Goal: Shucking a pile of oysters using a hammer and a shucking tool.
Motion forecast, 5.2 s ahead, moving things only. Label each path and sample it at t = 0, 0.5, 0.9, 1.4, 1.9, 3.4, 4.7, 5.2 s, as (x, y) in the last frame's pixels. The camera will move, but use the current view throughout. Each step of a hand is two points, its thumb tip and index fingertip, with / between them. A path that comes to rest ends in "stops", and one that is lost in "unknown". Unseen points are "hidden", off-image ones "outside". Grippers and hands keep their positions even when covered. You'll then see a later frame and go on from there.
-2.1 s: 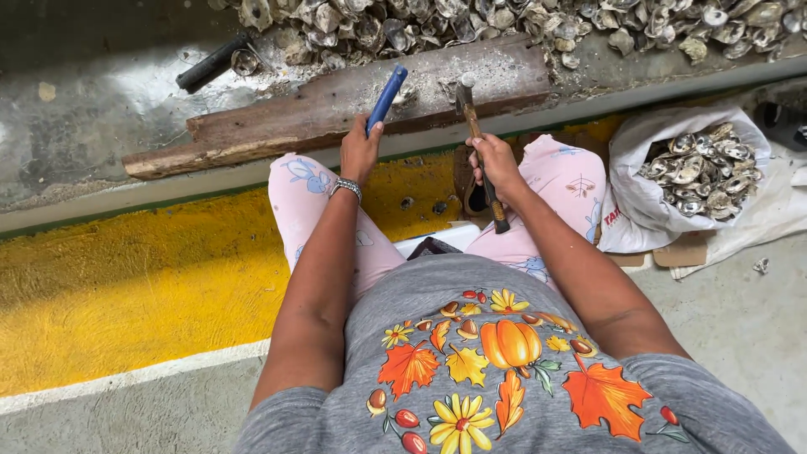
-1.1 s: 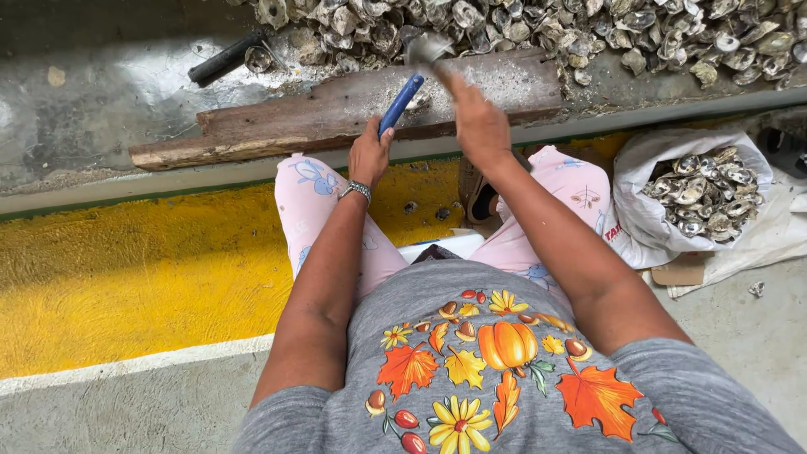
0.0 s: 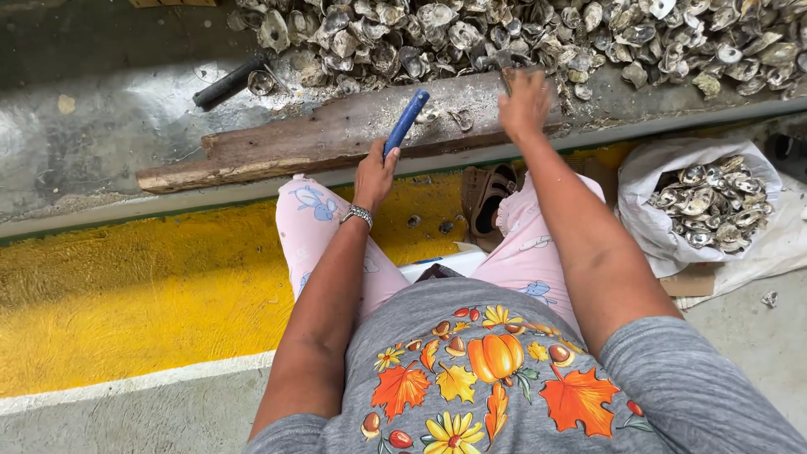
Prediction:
claw hammer with orange and black handle: (503, 76) (522, 115) stops
blue-handled shucking tool: (406, 121) (400, 111) (386, 113) (385, 111) stops
pale oyster shell: (429, 116) (441, 113) (583, 123) hidden hidden hidden hidden hidden
left hand: (396, 150)/(387, 142) (393, 143)/(386, 133) (382, 141)/(374, 133) (383, 140)/(374, 135) (381, 141)/(370, 134) (387, 145)/(372, 136) (388, 136)/(380, 134) (389, 135)/(382, 135)
right hand: (496, 96)/(513, 77) (445, 110)/(451, 101) (589, 123)/(596, 107) (623, 196)/(619, 198) (457, 128)/(466, 111) (580, 124)/(582, 121) outside outside

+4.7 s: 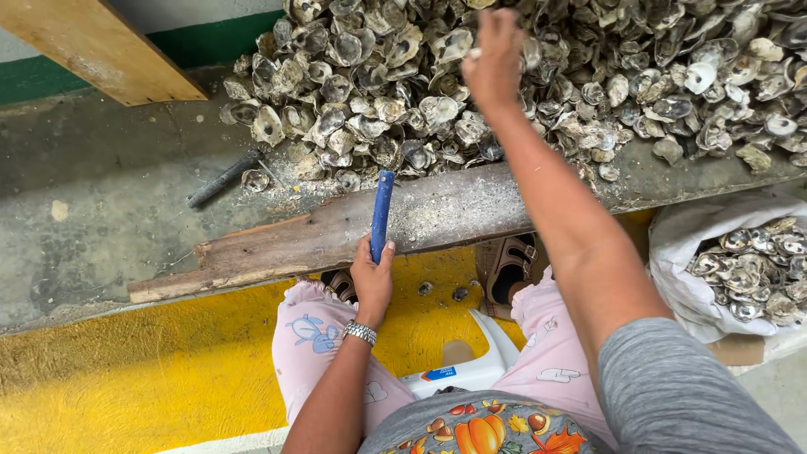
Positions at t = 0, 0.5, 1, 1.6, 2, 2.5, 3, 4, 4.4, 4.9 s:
claw hammer with orange and black handle: (537, 215) (537, 215) (537, 215) (537, 215) (537, 215) (537, 215) (537, 215) (516, 199) (519, 201) (482, 262)
blue-handled shucking tool: (381, 214) (382, 213) (381, 216) (379, 216) (382, 217) (380, 214) (384, 213) (397, 220) (413, 220) (416, 225)
handful of oyster shells: hidden hidden hidden hidden (477, 20) (418, 59) hidden hidden hidden hidden
left hand: (391, 242)/(382, 237) (392, 241)/(384, 238) (391, 243)/(384, 239) (390, 244)/(382, 241) (392, 245)/(384, 242) (389, 243)/(380, 239) (393, 241)/(385, 237) (391, 249)/(382, 236) (405, 246)/(395, 231) (408, 251)/(394, 234)
right hand: (473, 60)/(478, 16) outside (473, 12)/outside (535, 2)/outside (473, 27)/outside (432, 74)/(432, 41) outside (516, 224)/(539, 199) (516, 221)/(521, 223) (496, 286)/(510, 265)

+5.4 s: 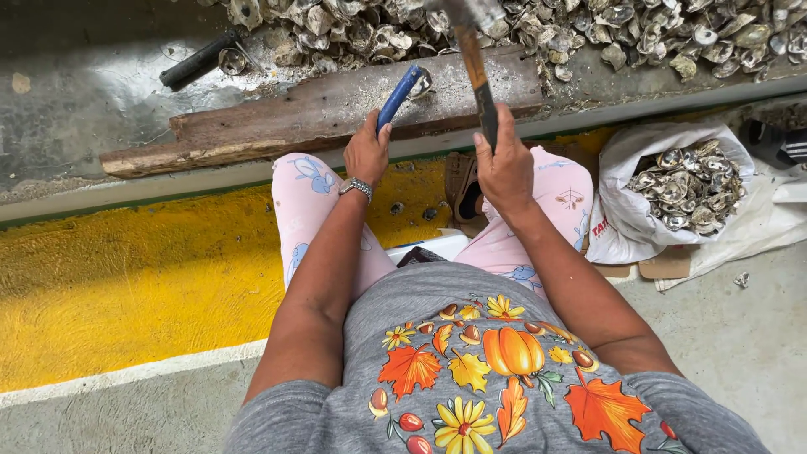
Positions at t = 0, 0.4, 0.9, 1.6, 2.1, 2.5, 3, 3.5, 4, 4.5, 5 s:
claw hammer with orange and black handle: (478, 78) (494, 67) (494, 64) (503, 55) stops
blue-handled shucking tool: (398, 98) (395, 94) (387, 96) (420, 102) (351, 60) (354, 55) (343, 67) (347, 75) (326, 77) (370, 61) (372, 62)
grey cupped oyster shell: (419, 83) (419, 83) (410, 71) (454, 81) (606, 87) hidden hidden hidden hidden hidden hidden
left hand: (388, 123)/(375, 109) (387, 123)/(376, 111) (384, 119)/(377, 114) (402, 132)/(395, 112) (354, 97)/(349, 84) (356, 88)/(349, 80) (350, 96)/(340, 90) (361, 111)/(340, 98) (345, 113)/(326, 108) (373, 98)/(358, 91) (378, 96)/(363, 89)
right hand: (478, 134)/(499, 102) (483, 114)/(508, 84) (479, 100)/(488, 102) (451, 86)/(457, 82) (621, 82)/(623, 79) (574, 168)/(571, 169) (505, 60)/(498, 56) (452, 114)/(464, 85) (448, 115)/(461, 83) (454, 89)/(457, 88) outside

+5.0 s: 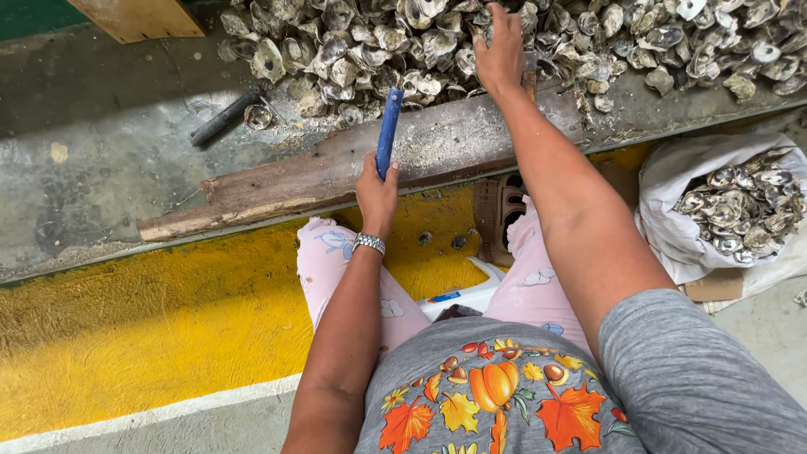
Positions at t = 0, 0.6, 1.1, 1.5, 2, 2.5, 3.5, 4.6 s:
claw hammer with orange and black handle: (531, 86) (531, 86) (531, 86) (531, 86) (531, 86) (531, 86) (531, 86) (525, 115)
blue-handled shucking tool: (388, 131) (391, 133) (390, 138) (395, 137) (382, 143) (391, 134) (383, 133) (425, 154)
whitish oyster shell: hidden hidden hidden (472, 66) (438, 146) (421, 175) (404, 166) (440, 149)
left hand: (395, 165)/(380, 156) (396, 166)/(384, 160) (396, 169)/(383, 162) (400, 171)/(386, 168) (405, 161)/(405, 161) (416, 169)/(413, 164) (408, 165)/(405, 163) (417, 176)/(407, 161)
right hand: (478, 41)/(492, 10) (453, 44)/(455, 28) (487, 55)/(481, 61) (477, 79)/(483, 52) (450, 136)/(450, 134) (424, 180)/(424, 179) (448, 128)/(461, 115) (523, 141)/(538, 134)

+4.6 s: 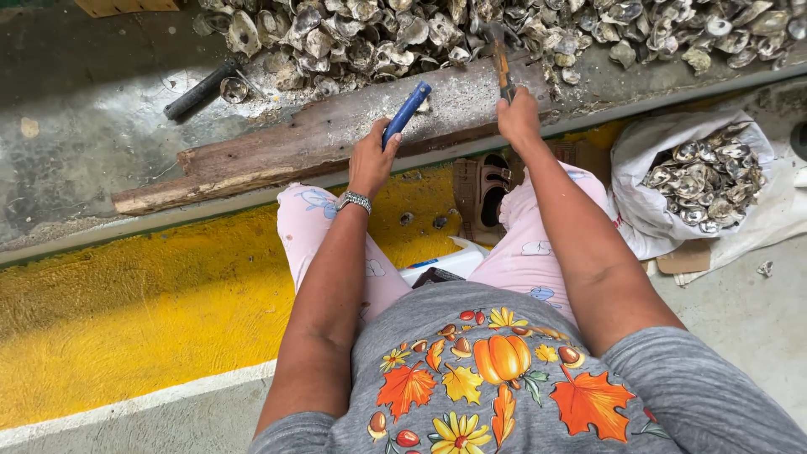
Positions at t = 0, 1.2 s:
claw hammer with orange and black handle: (503, 73) (468, 100)
right hand: (502, 101)/(516, 95) (467, 129)/(475, 121)

